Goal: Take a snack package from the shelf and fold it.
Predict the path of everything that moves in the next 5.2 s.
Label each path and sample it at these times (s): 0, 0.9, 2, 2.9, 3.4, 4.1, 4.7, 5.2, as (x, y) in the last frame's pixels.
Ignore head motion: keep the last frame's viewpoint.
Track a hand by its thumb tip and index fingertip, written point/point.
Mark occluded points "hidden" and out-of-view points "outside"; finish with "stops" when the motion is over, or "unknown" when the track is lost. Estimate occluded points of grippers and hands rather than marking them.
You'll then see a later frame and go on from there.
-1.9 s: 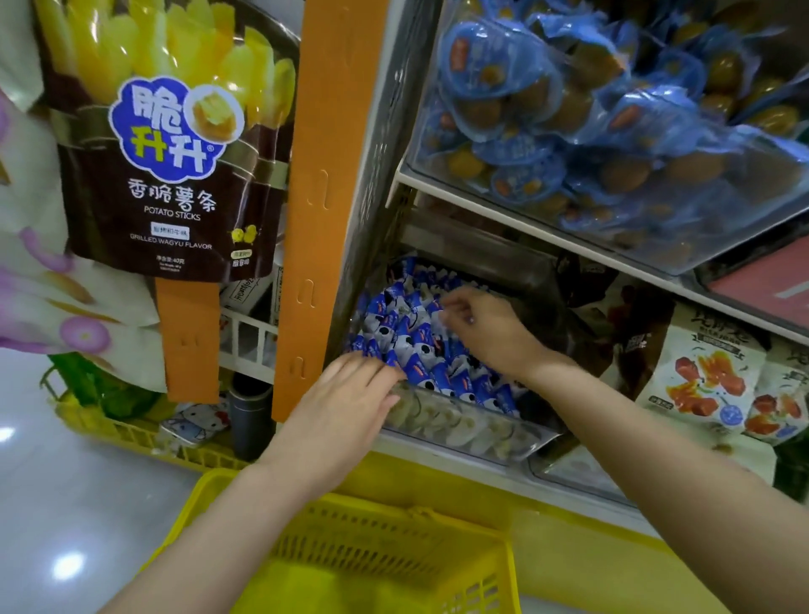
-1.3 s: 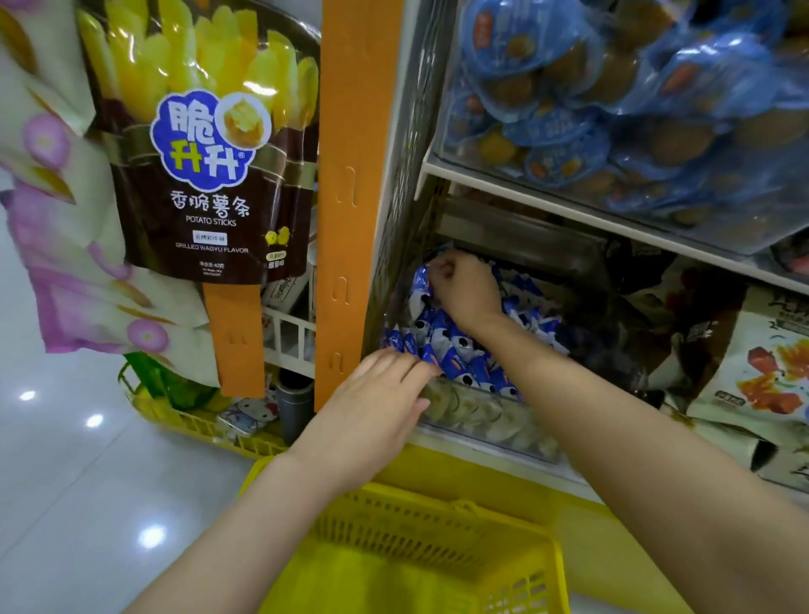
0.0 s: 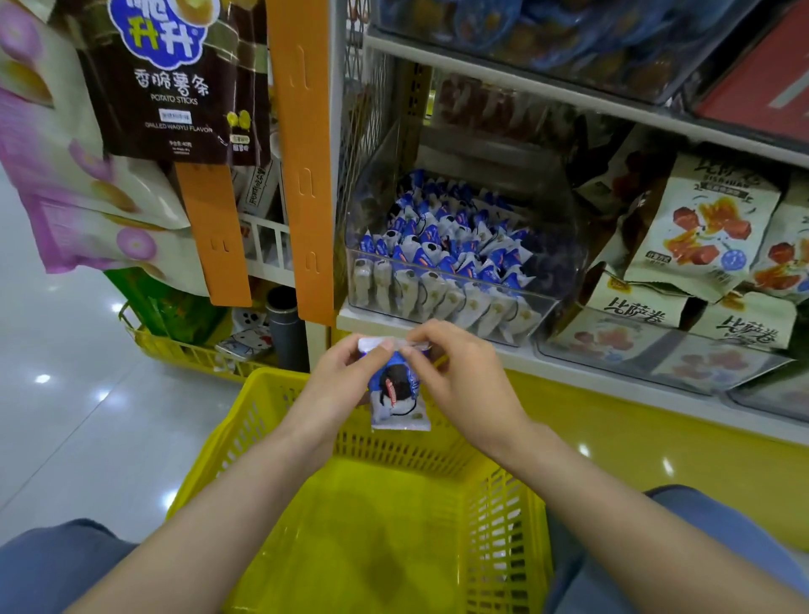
blue and white cookie packet: (397, 386) (405, 415) (380, 340) (402, 377) (393, 385) (389, 372) (359, 347) (325, 278)
left hand: (393, 340)/(399, 351) (390, 362)/(396, 370) (373, 344)/(388, 332) (389, 372)/(395, 351) (373, 357)/(381, 367) (371, 343)/(390, 350) (347, 304)/(365, 308) (320, 272)/(325, 265)
right hand: (400, 346)/(402, 348) (403, 371)/(404, 372) (398, 364)/(402, 346) (395, 371)/(407, 362) (382, 382)/(397, 366) (362, 401)/(390, 339) (355, 344)/(363, 315) (394, 200)/(397, 187)

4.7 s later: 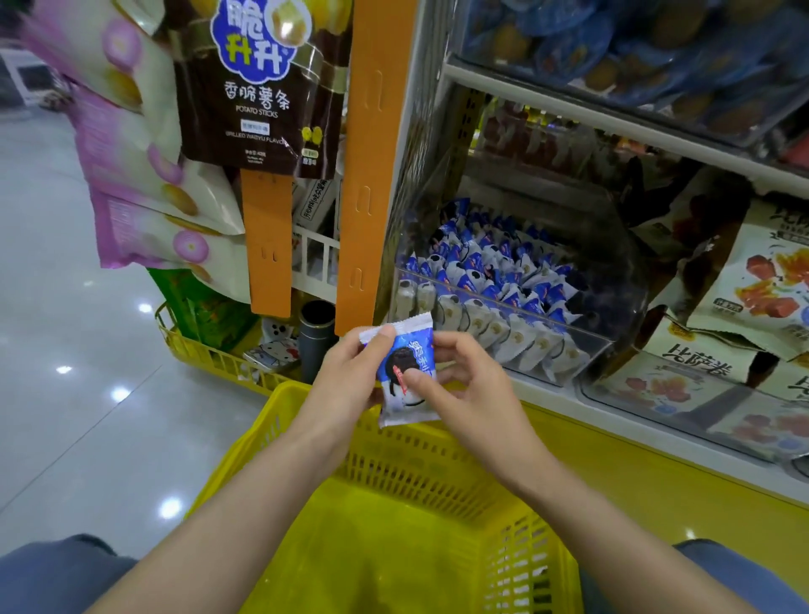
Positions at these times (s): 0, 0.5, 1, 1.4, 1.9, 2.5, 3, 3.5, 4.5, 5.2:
blue and white cookie packet: (404, 370) (375, 296) (357, 295) (358, 282) (393, 324) (458, 209) (426, 242) hidden hidden hidden
blue and white cookie packet: hidden hidden (436, 233) (456, 217) (400, 386) (374, 318) (376, 305) (400, 325) (435, 397) (437, 367)
left hand: (396, 324)/(411, 330) (371, 289)/(375, 283) (352, 288)/(354, 281) (357, 280)/(368, 273) (388, 323)/(387, 299) (380, 307)/(368, 285) (381, 295)/(367, 275) (397, 304)/(396, 295) (438, 348)/(438, 368) (416, 339)/(418, 345)
right hand: (402, 366)/(413, 338) (446, 225)/(448, 213) (432, 238)/(434, 245) (482, 177)/(476, 178) (410, 289)/(402, 320) (461, 202)/(464, 217) (416, 248)/(432, 258) (416, 264)/(410, 260) (439, 357)/(440, 360) (439, 406)/(448, 367)

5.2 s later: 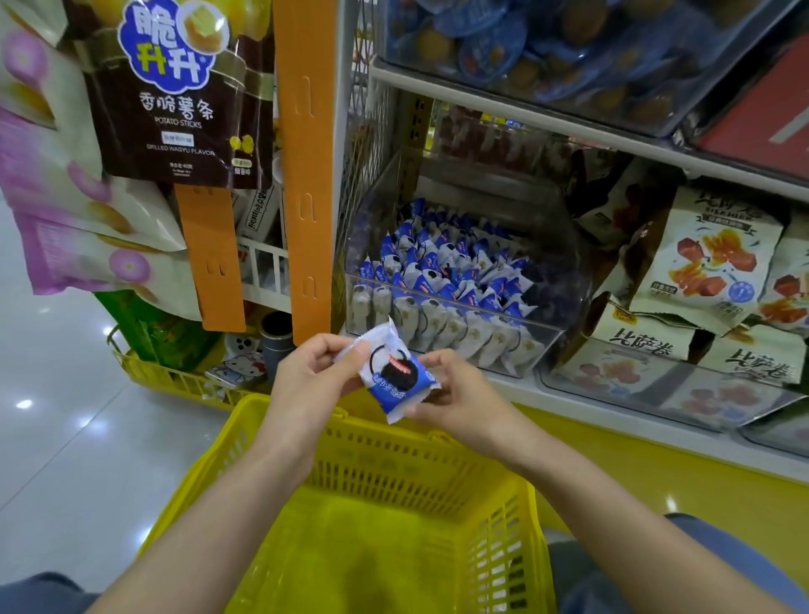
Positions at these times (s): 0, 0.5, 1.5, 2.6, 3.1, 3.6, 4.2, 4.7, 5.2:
blue and white cookie packet: (392, 371) (385, 407) (398, 354) (393, 401) (400, 386) (377, 360) (347, 297) (338, 295) (378, 303)
blue and white cookie packet: hidden hidden hidden hidden hidden hidden hidden (418, 248) (420, 314)
left hand: (367, 344)/(371, 350) (389, 353)/(395, 364) (376, 344)/(395, 341) (381, 376)/(377, 370) (384, 379)/(392, 359) (377, 346)/(383, 329) (338, 290)/(350, 281) (331, 287)/(338, 280) (359, 308)/(376, 301)
right hand: (397, 410)/(404, 369) (397, 370)/(397, 372) (412, 351)/(400, 345) (377, 407)/(385, 375) (388, 387)/(398, 363) (381, 372)/(396, 327) (405, 243)/(416, 231) (415, 231)/(422, 247) (417, 286)/(423, 298)

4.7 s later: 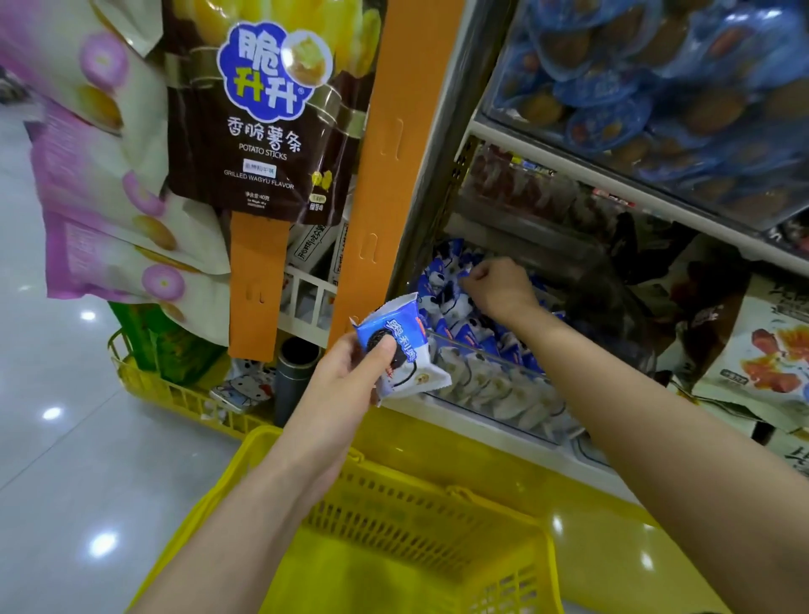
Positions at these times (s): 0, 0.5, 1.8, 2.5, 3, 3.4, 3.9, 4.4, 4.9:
blue and white cookie packet: (398, 347) (447, 364) (462, 268) (440, 283) (436, 287) hidden hidden hidden hidden
blue and white cookie packet: (463, 294) (489, 382) (378, 353) (375, 352) (386, 360) (420, 400) (451, 483) (451, 418) (455, 480)
left hand: (391, 337)/(400, 331) (435, 373)/(436, 358) (367, 329)/(364, 315) (361, 329)/(355, 306) (375, 338)/(373, 318) (412, 376)/(411, 363) (451, 413)/(453, 440) (413, 395)/(423, 394) (452, 425)/(458, 443)
right hand: (461, 276)/(469, 294) (487, 349)/(498, 366) (463, 271)/(480, 259) (436, 295)/(454, 299) (435, 294)/(446, 289) (426, 359)/(423, 352) (448, 427)/(453, 428) (471, 440)/(480, 418) (452, 432)/(456, 441)

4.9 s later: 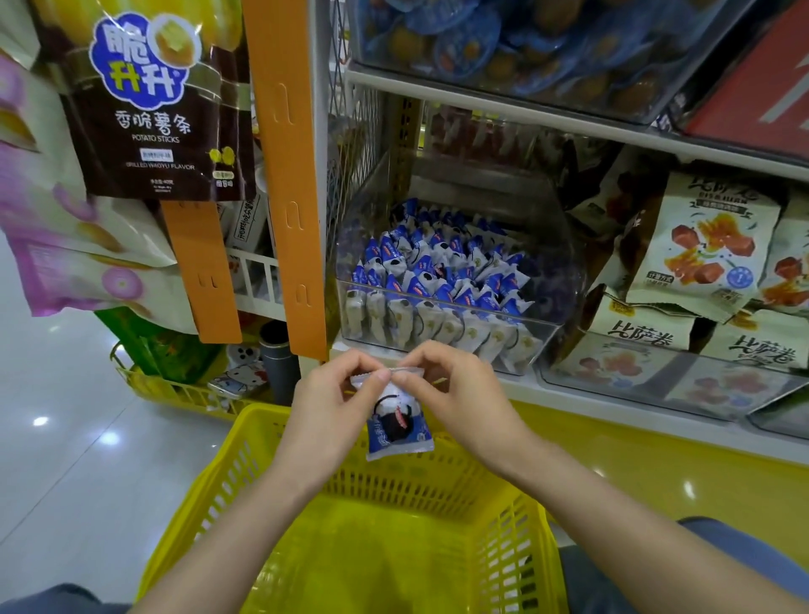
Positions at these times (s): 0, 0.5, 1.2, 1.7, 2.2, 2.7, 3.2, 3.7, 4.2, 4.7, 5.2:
blue and white cookie packet: (396, 413) (382, 349) (395, 354) (399, 361) (397, 367) (387, 376) (393, 374) (394, 369) (395, 394) (342, 316) (323, 296)
left hand: (389, 365)/(395, 380) (354, 341)/(390, 369) (388, 357)/(382, 333) (401, 372)/(399, 336) (382, 363)/(398, 338) (374, 371)/(389, 341) (376, 366)/(392, 357) (376, 351)/(395, 357) (378, 354)/(396, 364) (337, 312)/(346, 305) (321, 292)/(322, 280)
right hand: (390, 371)/(392, 377) (406, 353)/(403, 352) (406, 346)/(389, 348) (396, 356)/(389, 336) (388, 365)/(386, 346) (377, 377)/(385, 351) (385, 373)/(384, 349) (363, 402)/(393, 339) (389, 348)/(395, 363) (424, 236)/(416, 227) (427, 247)/(419, 258)

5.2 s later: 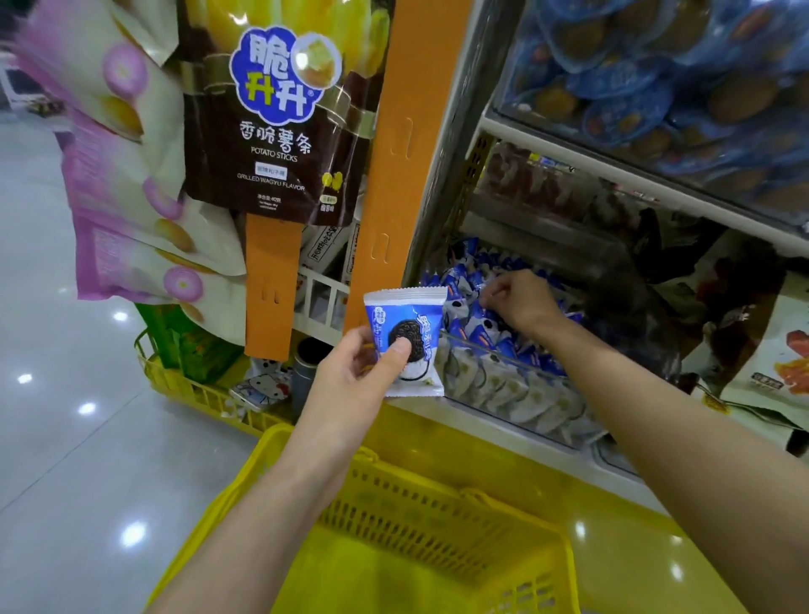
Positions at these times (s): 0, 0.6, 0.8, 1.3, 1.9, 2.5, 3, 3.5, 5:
blue and white cookie packet: (407, 342) (450, 341) (459, 369) (486, 326) (471, 305) hidden hidden hidden hidden
blue and white cookie packet: (482, 308) (486, 403) (451, 444) (405, 374) (408, 370) (422, 376) (446, 442) (462, 432) (449, 396)
left hand: (407, 338)/(407, 324) (439, 358)/(448, 325) (446, 382)/(447, 349) (395, 352)/(404, 366) (390, 347)/(399, 345) (408, 353)/(413, 354) (446, 391)/(447, 400) (469, 409)/(458, 404) (437, 388)/(431, 369)
right hand: (490, 293)/(481, 304) (492, 318)/(496, 318) (498, 324)/(484, 331) (495, 324)/(501, 319) (474, 307)/(486, 311) (484, 266)/(481, 265) (453, 402)/(451, 410) (483, 397)/(476, 404) (456, 440)/(450, 431)

